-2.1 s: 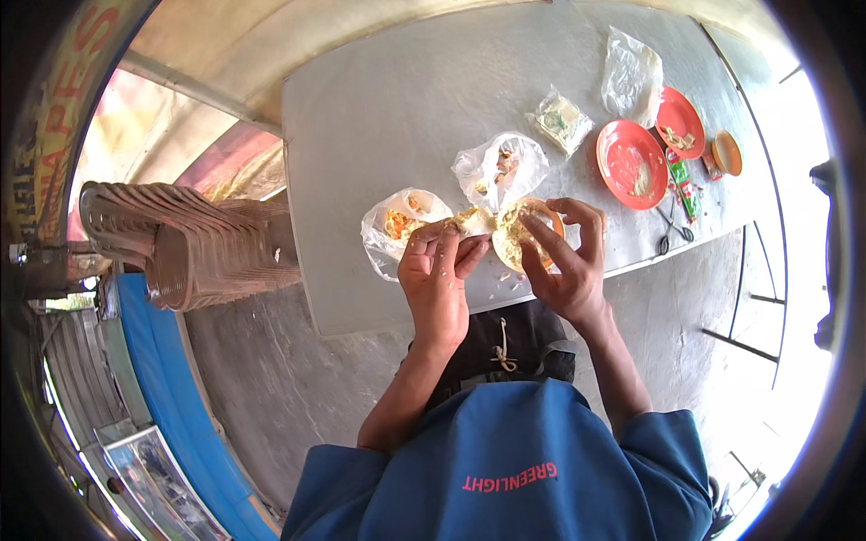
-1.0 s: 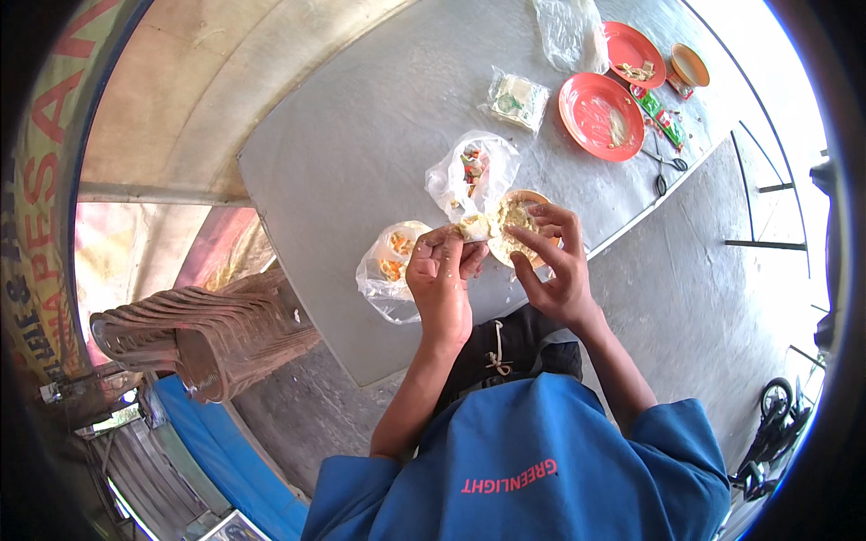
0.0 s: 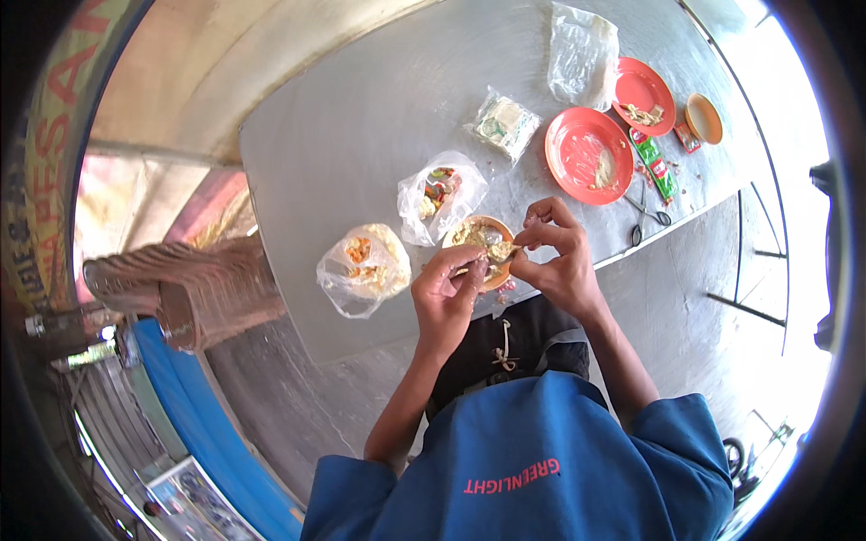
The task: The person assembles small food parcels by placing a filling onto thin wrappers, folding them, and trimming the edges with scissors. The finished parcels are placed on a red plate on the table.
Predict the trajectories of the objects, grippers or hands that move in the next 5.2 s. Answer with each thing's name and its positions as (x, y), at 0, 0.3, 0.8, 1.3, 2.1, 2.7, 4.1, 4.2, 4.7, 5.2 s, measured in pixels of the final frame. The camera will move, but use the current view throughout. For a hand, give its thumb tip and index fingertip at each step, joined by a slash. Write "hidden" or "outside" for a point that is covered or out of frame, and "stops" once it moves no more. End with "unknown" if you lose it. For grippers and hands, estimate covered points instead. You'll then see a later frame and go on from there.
filled wrapper parcel: (498, 252) (487, 255) (489, 279) (501, 251) (462, 249) (487, 284) (625, 190) (634, 188) (652, 250) (625, 266)
left hand: (479, 265)/(479, 251) (473, 270)/(467, 256) (485, 296)/(477, 287) (489, 265)/(484, 257) (444, 263)/(438, 250) (465, 284)/(473, 268) (614, 194)/(610, 185) (622, 200)/(617, 188) (635, 264)/(633, 252) (622, 278)/(609, 265)
right hand: (519, 261)/(518, 243) (515, 254)/(508, 235) (500, 267)/(497, 259) (523, 241)/(517, 233) (485, 267)/(479, 244) (501, 304)/(507, 285) (634, 199)/(635, 175) (642, 202)/(645, 171) (674, 257)/(676, 241) (640, 187)/(622, 163)

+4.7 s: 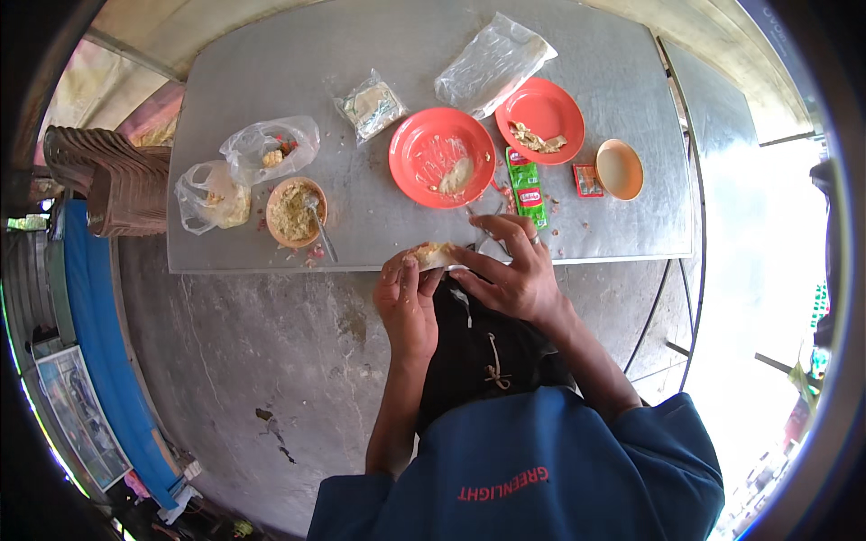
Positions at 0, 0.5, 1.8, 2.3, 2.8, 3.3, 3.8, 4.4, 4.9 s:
filled wrapper parcel: (432, 256) (423, 268) (471, 174) (458, 157) (436, 156) (463, 151) (469, 150) (460, 153) (466, 165)
left hand: (405, 263)/(412, 252) (408, 279)/(404, 263) (466, 193)/(443, 182) (455, 177)/(433, 171) (424, 176)/(410, 172) (447, 173)/(445, 165) (442, 176)/(445, 169) (430, 176)/(433, 167) (439, 185)/(440, 176)
right hand: (462, 275)/(461, 255) (499, 208)/(484, 176) (507, 191)/(477, 172) (493, 176)/(457, 154) (495, 187)/(466, 159) (477, 173)/(476, 163) (492, 178)/(480, 144) (500, 183)/(479, 159) (484, 189)/(484, 164)

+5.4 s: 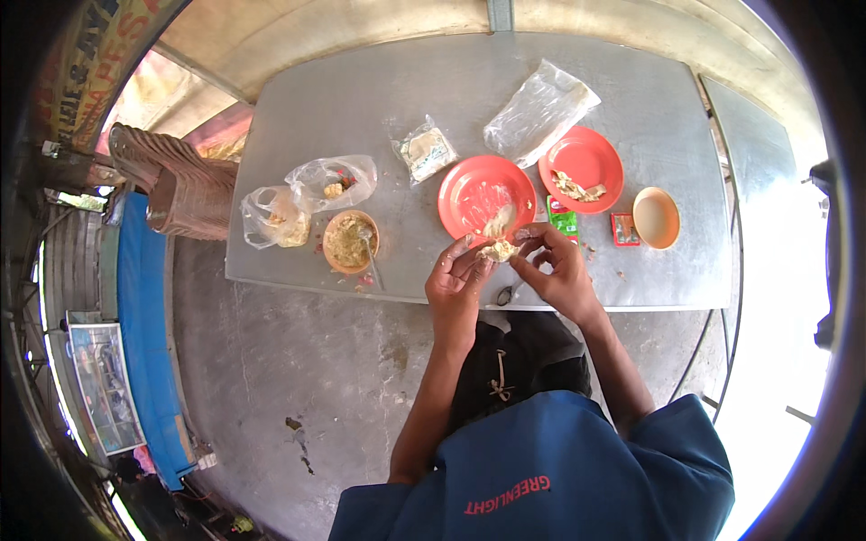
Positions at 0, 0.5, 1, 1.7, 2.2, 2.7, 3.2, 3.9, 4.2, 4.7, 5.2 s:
filled wrapper parcel: (498, 250) (533, 284) (573, 185) (563, 185) (566, 180) (572, 186) stops
left hand: (485, 260)/(471, 235) (515, 286)/(502, 248) (450, 276)/(442, 264) (449, 285)/(442, 279) (416, 304)/(413, 295) (352, 310)/(372, 293) (281, 285)/(344, 272) (316, 244)/(349, 240) (307, 248)/(335, 244) (323, 252)/(346, 249) (327, 244)/(352, 244)
right hand: (514, 264)/(518, 240) (527, 299)/(548, 251) (570, 186)/(576, 158) (558, 183)/(559, 157) (560, 173)/(567, 157) (405, 330)/(401, 295) (380, 296)/(345, 269) (438, 187)/(436, 165) (430, 171)/(449, 127) (436, 173)/(440, 127) (444, 175)/(455, 142)

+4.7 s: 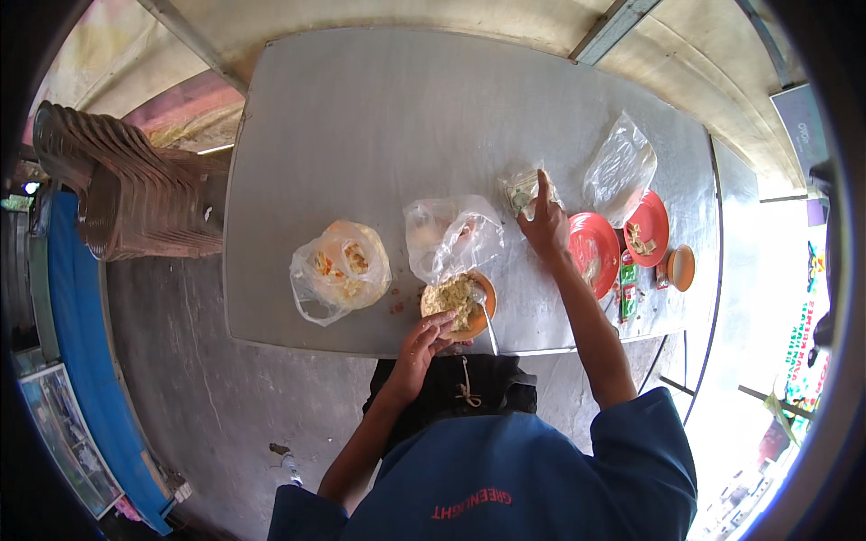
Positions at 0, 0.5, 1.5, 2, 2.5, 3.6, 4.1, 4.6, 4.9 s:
thin square wrapper sheet: hidden hidden (562, 236) (555, 334) (594, 317) (660, 282) (650, 303) stops
left hand: (432, 323)/(448, 312) (437, 313)/(456, 305) (470, 289)/(507, 282) (536, 326)/(540, 323) (580, 317)/(581, 308) (643, 276)/(648, 279) (644, 288)/(645, 280) (640, 298)/(641, 289) (643, 298)/(641, 288)
right hand: (523, 213)/(544, 168) (531, 216)/(549, 184) (565, 274)/(578, 247) (597, 329)/(587, 299) (610, 322)/(620, 293) (664, 301)/(683, 274) (669, 296)/(668, 268) (664, 300)/(662, 276) (662, 300)/(661, 275)

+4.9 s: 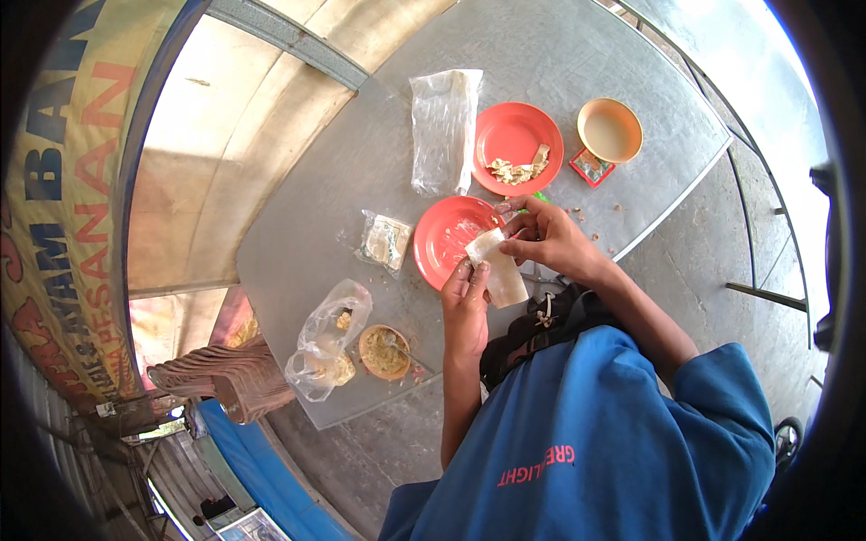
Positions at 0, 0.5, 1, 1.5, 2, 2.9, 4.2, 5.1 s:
thin square wrapper sheet: (497, 269) (503, 267) (505, 270) (504, 272) (516, 286) (511, 264) (454, 317) (422, 354)
left hand: (481, 264)/(486, 248) (488, 267)/(487, 247) (483, 266)/(484, 251) (493, 267)/(496, 253) (507, 274)/(511, 266) (491, 288)/(481, 270) (450, 322)/(448, 309) (420, 358)/(411, 350)
right hand: (504, 248)/(497, 215) (509, 242)/(501, 210) (511, 248)/(504, 215) (509, 238)/(503, 208) (503, 252)/(493, 226) (503, 221)/(499, 197) (552, 289)/(558, 254) (564, 291)/(554, 260)

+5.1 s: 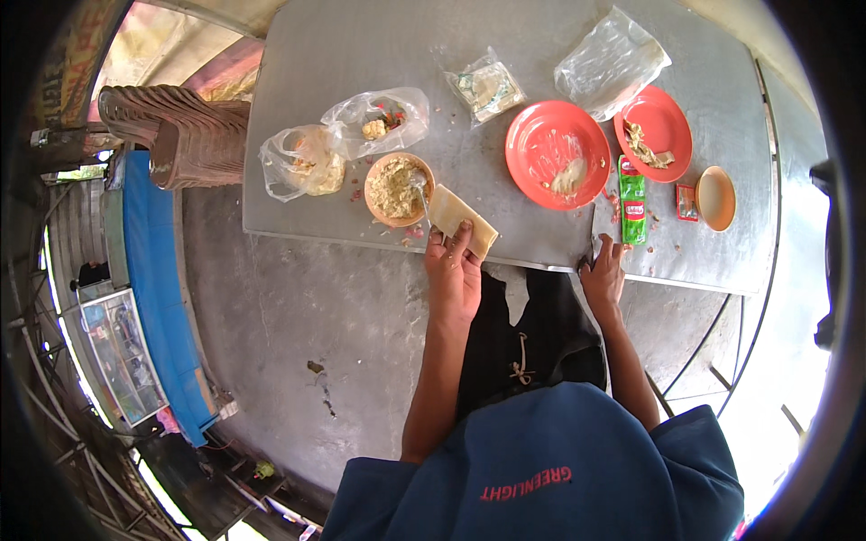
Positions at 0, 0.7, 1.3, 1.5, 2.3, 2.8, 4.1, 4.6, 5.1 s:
thin square wrapper sheet: (463, 222) (386, 230) (361, 242) (356, 248) (444, 249) (531, 189) (500, 158) (456, 162) (466, 167)
black-handled scissors: (591, 249) (508, 304) (406, 335) (405, 343) (468, 340) (560, 305) (532, 187) (451, 178) (504, 189)
left hand: (461, 225)/(450, 209) (399, 240)/(380, 208) (371, 254)/(354, 219) (368, 261)/(353, 228) (457, 268)/(452, 231) (547, 226)/(544, 176) (482, 150)/(500, 139) (450, 148)/(473, 154) (455, 150)/(473, 152)
right hand: (587, 265)/(602, 235) (504, 323)/(521, 295) (431, 366)/(429, 329) (432, 376)/(431, 338) (477, 369)/(486, 335) (561, 335)/(568, 305) (537, 206)/(548, 198) (463, 196)/(487, 191) (474, 200)/(528, 176)

